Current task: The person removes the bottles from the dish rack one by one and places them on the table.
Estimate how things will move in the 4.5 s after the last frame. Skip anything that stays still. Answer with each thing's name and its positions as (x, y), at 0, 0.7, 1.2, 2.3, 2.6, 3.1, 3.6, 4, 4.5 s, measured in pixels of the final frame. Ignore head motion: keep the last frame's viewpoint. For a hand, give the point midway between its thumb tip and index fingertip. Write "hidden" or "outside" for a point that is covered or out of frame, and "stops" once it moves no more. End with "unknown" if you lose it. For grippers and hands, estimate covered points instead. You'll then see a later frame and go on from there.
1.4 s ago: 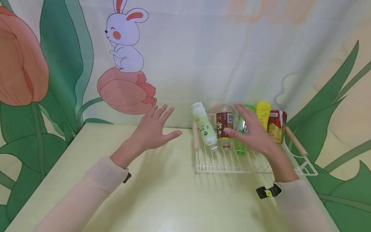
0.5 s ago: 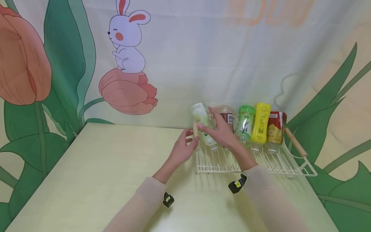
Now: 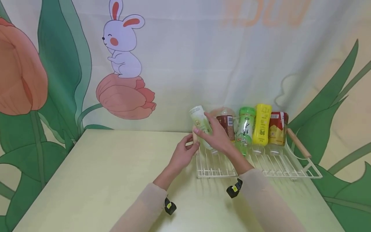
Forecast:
white and pale green bottle: (203, 128) (204, 129) (204, 129) (201, 122) (197, 131) (195, 147) stops
left hand: (196, 136) (196, 136) (196, 136) (188, 127) (189, 127) (190, 144) (191, 147) stops
right hand: (200, 120) (203, 126) (202, 126) (204, 126) (198, 131) (194, 144) stops

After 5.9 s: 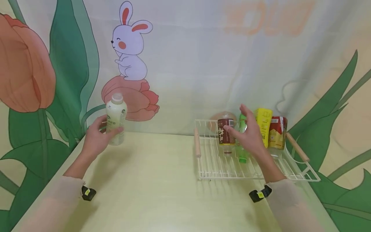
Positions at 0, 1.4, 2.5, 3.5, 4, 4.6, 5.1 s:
white and pale green bottle: (116, 120) (100, 127) (101, 127) stops
brown-labelled bottle: (226, 133) (225, 130) (214, 135) (219, 129) (221, 125) (210, 131) (204, 145)
left hand: (122, 121) (109, 128) (109, 129) (99, 121) (139, 110) (196, 127) (197, 141)
right hand: (229, 116) (224, 125) (216, 137) (217, 132) (218, 128) (210, 133) (204, 145)

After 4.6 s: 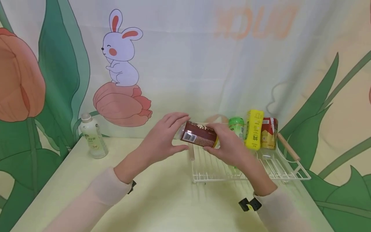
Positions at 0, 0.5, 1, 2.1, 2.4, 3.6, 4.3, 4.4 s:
brown-labelled bottle: (201, 135) (196, 150) (192, 154) (192, 152) (193, 152) (190, 153) stops
left hand: (189, 131) (190, 145) (187, 149) (187, 149) (188, 150) (186, 149) stops
right hand: (203, 136) (197, 148) (193, 152) stops

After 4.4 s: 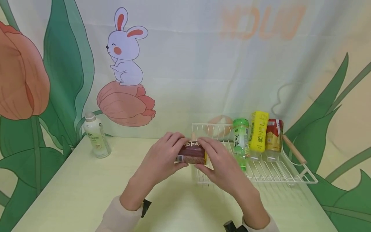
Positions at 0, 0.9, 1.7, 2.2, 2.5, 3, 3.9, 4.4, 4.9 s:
brown-labelled bottle: (192, 153) (166, 137) (120, 131) (120, 136) (121, 138) (123, 141) stops
left hand: (187, 149) (167, 139) (128, 130) (126, 136) (127, 139) (128, 141) (127, 141) (126, 139) (123, 128)
right hand: (196, 151) (237, 129) (238, 131) (237, 135) (238, 135) (237, 138) (234, 141) stops

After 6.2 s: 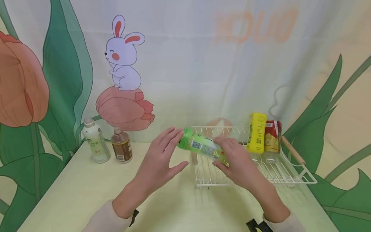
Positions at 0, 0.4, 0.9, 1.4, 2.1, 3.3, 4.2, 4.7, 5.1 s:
green bottle: (205, 147) (198, 159) (197, 160) (196, 160) (195, 161) (161, 131) (150, 136) (145, 141) (143, 143)
left hand: (185, 146) (190, 154) (188, 156) (189, 159) (187, 159) (159, 136) (151, 141) (147, 144) (147, 147)
right hand: (211, 150) (202, 158) (201, 159) (201, 158) (199, 160) (238, 132) (256, 131) (254, 132) (252, 134)

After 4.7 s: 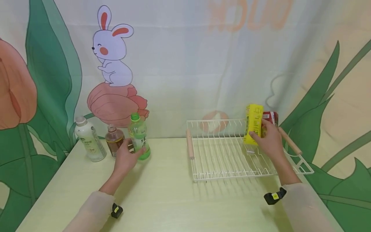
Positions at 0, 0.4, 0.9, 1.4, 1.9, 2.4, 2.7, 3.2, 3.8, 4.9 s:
green bottle: (139, 137) (137, 140) (135, 141) (135, 141) (134, 141) (133, 142) stops
yellow bottle: (253, 127) (253, 127) (250, 127) (248, 127) (247, 127) (247, 126) (247, 126) (246, 117) (230, 114) (195, 153)
left hand: (143, 141) (143, 143) (143, 144) (143, 144) (141, 144) (141, 144) (142, 145) (138, 146) (156, 135) (191, 147)
right hand: (250, 125) (249, 126) (247, 128) (245, 130) (245, 133) (243, 132) (243, 131) (244, 124) (233, 122) (201, 149)

